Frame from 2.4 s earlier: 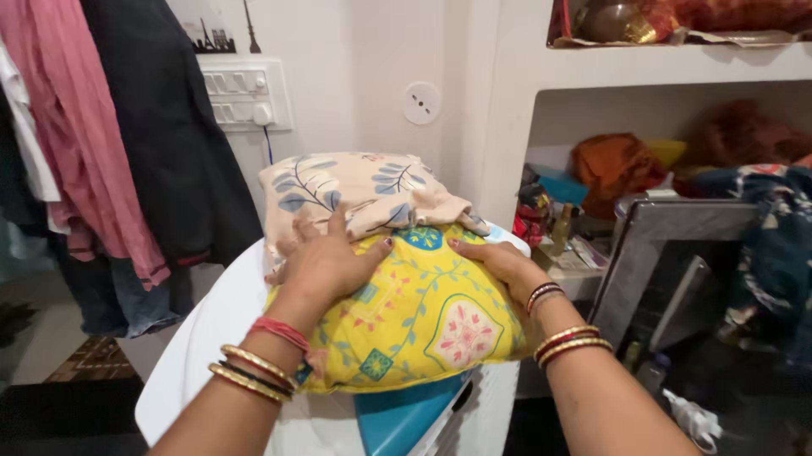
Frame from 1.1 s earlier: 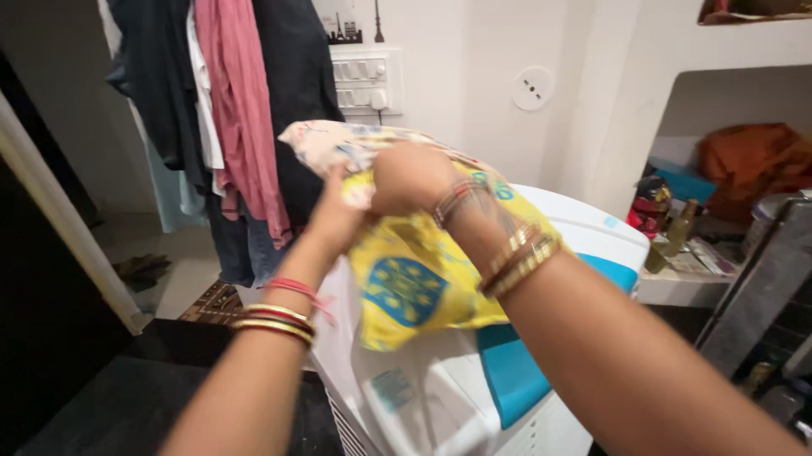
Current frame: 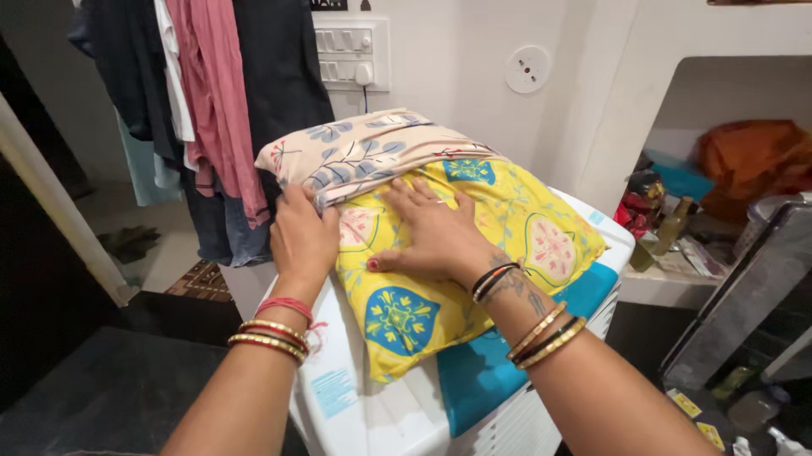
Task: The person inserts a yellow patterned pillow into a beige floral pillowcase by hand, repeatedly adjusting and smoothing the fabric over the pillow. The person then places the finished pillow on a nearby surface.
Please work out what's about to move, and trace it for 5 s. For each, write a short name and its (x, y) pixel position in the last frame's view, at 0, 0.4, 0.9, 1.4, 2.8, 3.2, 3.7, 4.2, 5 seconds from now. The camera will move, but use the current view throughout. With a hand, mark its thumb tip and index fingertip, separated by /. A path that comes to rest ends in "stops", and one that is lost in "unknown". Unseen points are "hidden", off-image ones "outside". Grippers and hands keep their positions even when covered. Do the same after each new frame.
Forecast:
yellow patterned pillow: (469, 260) (475, 229) (500, 214) (493, 221) (468, 264) (460, 267) (475, 269) (458, 275) (454, 277)
beige floral pillowcase: (368, 152) (375, 142) (381, 140) (394, 143) (428, 148) (430, 145) (477, 138) (464, 134) (446, 143)
left hand: (331, 207)/(312, 196) (322, 195)/(313, 198) (387, 208)/(382, 223) (389, 198)/(372, 173) (536, 201)/(514, 138) (521, 196)/(506, 157) (498, 177)/(501, 169) (497, 171)/(493, 166) (393, 188)/(390, 166)
right hand: (370, 268)/(381, 189) (397, 194)/(407, 187) (437, 158)/(450, 154) (408, 198)/(412, 189) (538, 197)/(548, 172) (520, 172)/(521, 172) (541, 171)/(541, 165) (524, 196)/(523, 168) (427, 200)/(420, 161)

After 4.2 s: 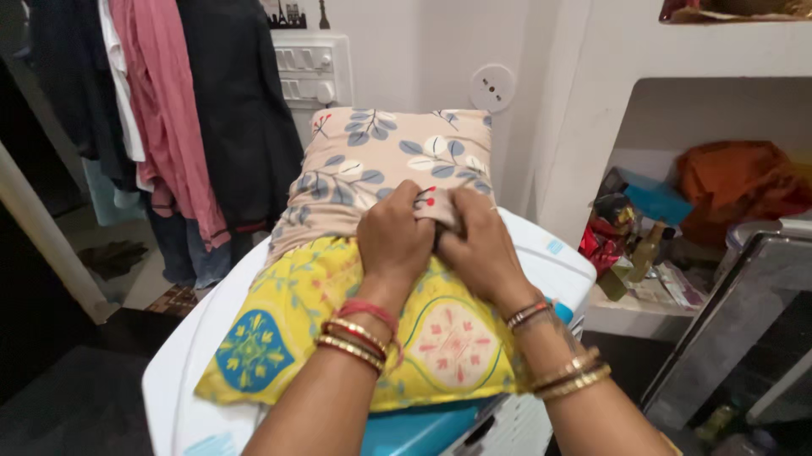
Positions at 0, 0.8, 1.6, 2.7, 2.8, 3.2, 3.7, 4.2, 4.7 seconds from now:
yellow patterned pillow: (381, 317) (375, 320) (365, 335) (353, 334) (351, 334) (356, 323) (386, 329) (386, 295) (400, 299)
beige floral pillowcase: (387, 165) (366, 174) (340, 188) (400, 203) (411, 204) (432, 200) (411, 205) (385, 191) (386, 190)
left hand: (424, 203)/(419, 198) (312, 222)/(306, 199) (285, 248)/(285, 235) (481, 311)/(458, 241) (474, 304)/(454, 232) (486, 295)/(474, 256) (293, 257)/(287, 237) (304, 252)/(314, 243) (312, 207)/(324, 219)
right hand: (454, 230)/(453, 200) (350, 234)/(343, 192) (361, 239)/(343, 225) (524, 295)/(540, 273) (521, 316)/(539, 294) (534, 312)/(550, 299) (311, 359)/(328, 270) (351, 255)/(358, 223) (257, 334)/(263, 246)

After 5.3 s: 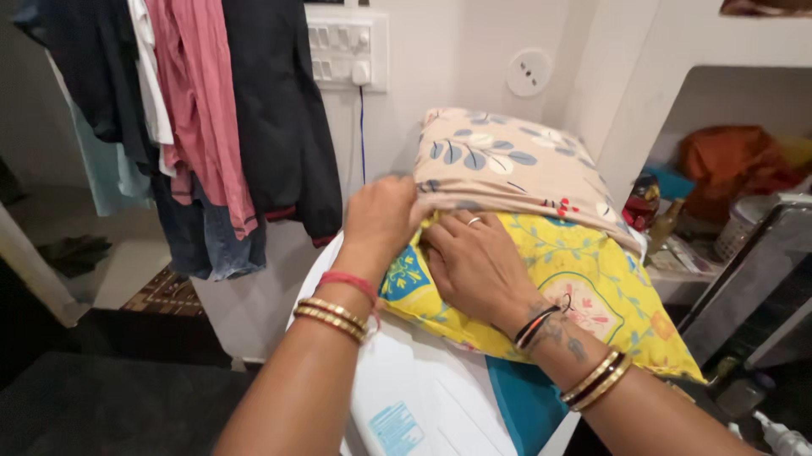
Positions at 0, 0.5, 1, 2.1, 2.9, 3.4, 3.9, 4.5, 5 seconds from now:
yellow patterned pillow: (539, 272) (554, 277) (522, 284) (566, 263) (562, 278) (557, 285) (558, 283) (568, 292) (536, 301)
beige floral pillowcase: (514, 165) (521, 168) (523, 170) (560, 160) (525, 158) (523, 165) (541, 164) (606, 184) (605, 192)
left hand: (430, 203)/(407, 199) (377, 261)/(376, 264) (385, 239)/(386, 227) (383, 202)/(377, 192) (458, 228)/(442, 203) (441, 245)/(432, 227) (522, 229)/(521, 213) (570, 236)/(600, 222) (579, 244)/(589, 226)
right hand: (430, 255)/(426, 242) (435, 245)/(453, 253) (621, 227)/(629, 209) (459, 254)/(458, 213) (495, 217)/(503, 198) (515, 253)/(529, 256) (634, 222)/(643, 218) (661, 291)/(673, 281) (575, 313)/(604, 211)

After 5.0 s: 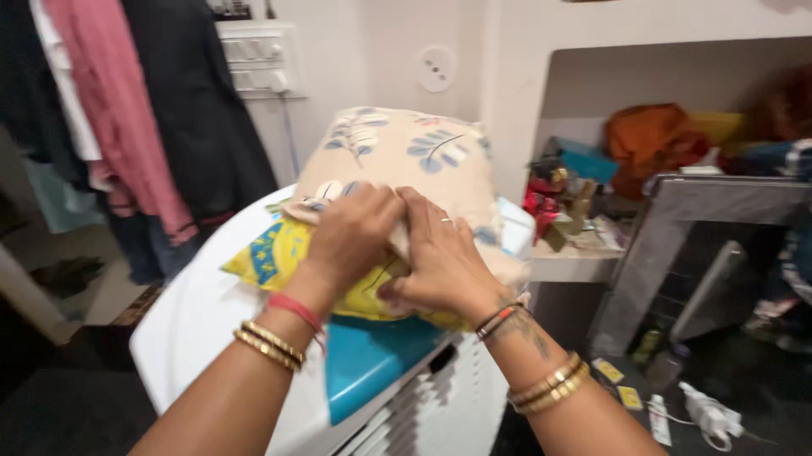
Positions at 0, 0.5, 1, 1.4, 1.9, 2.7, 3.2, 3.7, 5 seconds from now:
yellow patterned pillow: (349, 279) (319, 276) (342, 277) (348, 284) (347, 289) (369, 237) (383, 124) (363, 247) (378, 255)
beige floral pillowcase: (406, 177) (370, 191) (342, 208) (364, 210) (386, 205) (380, 190) (295, 36) (278, 172) (325, 171)
left hand: (393, 225)/(396, 208) (212, 212)/(207, 192) (237, 232)/(256, 232) (285, 218)/(280, 202) (296, 214)/(301, 211) (286, 177)/(319, 184) (286, 127)/(283, 108) (333, 212)/(329, 187) (311, 233)/(302, 247)
right hand: (388, 288)/(407, 194) (344, 267)/(349, 215) (297, 237)/(311, 250) (319, 197)/(325, 181) (344, 205)/(349, 190) (290, 255)/(297, 162) (445, 59)/(440, 37) (447, 202)/(463, 174) (356, 212)/(392, 182)

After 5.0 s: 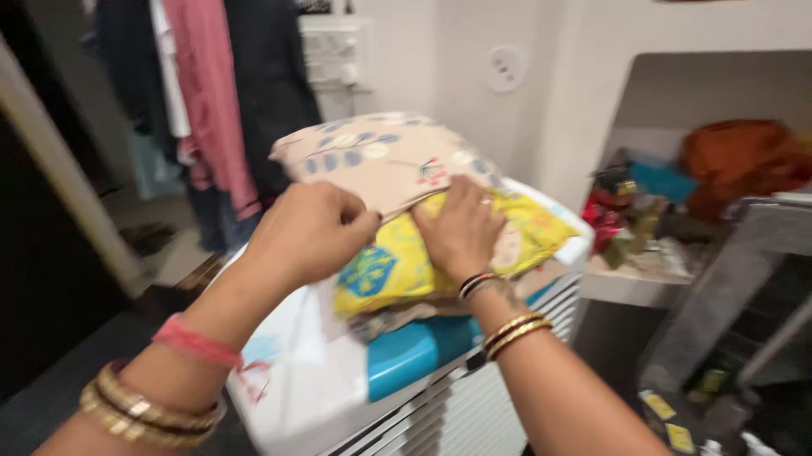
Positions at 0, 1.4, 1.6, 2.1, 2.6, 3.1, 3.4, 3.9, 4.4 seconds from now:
yellow patterned pillow: (431, 253) (442, 241) (425, 247) (408, 230) (398, 220) (415, 172) (411, 182) (395, 206) (399, 226)
beige floral pillowcase: (387, 165) (449, 161) (450, 166) (455, 169) (440, 163) (418, 205) (406, 213) (407, 163) (433, 176)
left hand: (370, 224)/(359, 237) (469, 231)/(452, 201) (493, 229)/(467, 195) (513, 263)/(505, 226) (508, 274)/(512, 217) (446, 276)/(466, 237) (446, 272)/(446, 267) (436, 274)/(439, 264) (511, 266)/(529, 258)
right hand: (413, 208)/(452, 181) (546, 208)/(551, 195) (548, 242)/(553, 222) (553, 257)/(561, 248) (520, 305)/(503, 298) (507, 243)/(501, 218) (476, 283)/(471, 251) (463, 308)/(464, 288) (538, 308)/(544, 303)

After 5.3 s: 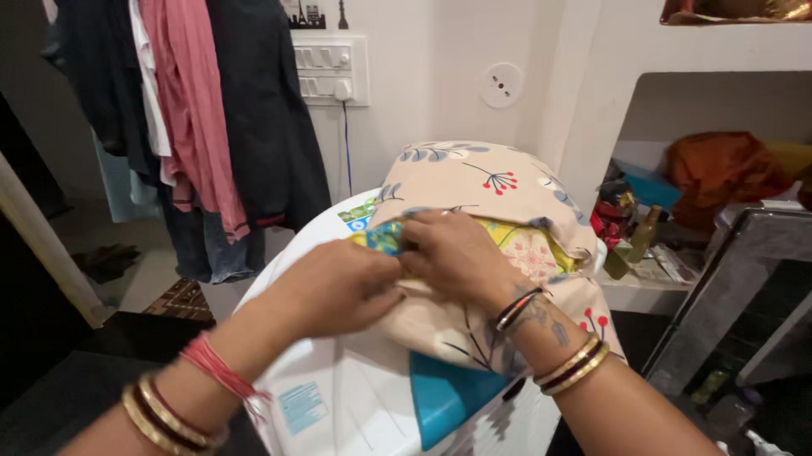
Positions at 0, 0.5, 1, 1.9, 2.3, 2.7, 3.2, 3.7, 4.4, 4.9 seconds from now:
yellow patterned pillow: (495, 247) (415, 242) (414, 273) (402, 276) (430, 284) (416, 282) (446, 281) (449, 270) (427, 292) (427, 291)
beige floral pillowcase: (482, 209) (435, 221) (439, 224) (438, 232) (433, 235) (430, 232) (435, 232) (429, 243) (455, 238) (472, 239)
left hand: (396, 297)/(383, 290) (366, 208)/(365, 188) (406, 235)/(401, 219) (327, 243)/(321, 242) (322, 291)/(322, 294) (314, 264)/(290, 267) (331, 290)/(315, 303) (452, 280)/(449, 223) (496, 275)/(511, 226) (503, 292)/(513, 227)
right hand: (399, 259)/(400, 240) (452, 228)/(450, 193) (423, 250)/(437, 240) (355, 269)/(389, 204) (386, 248)/(370, 206) (348, 286)/(363, 209) (381, 260)/(373, 214) (479, 247)/(475, 242) (537, 256)/(532, 257) (567, 323)/(563, 314)

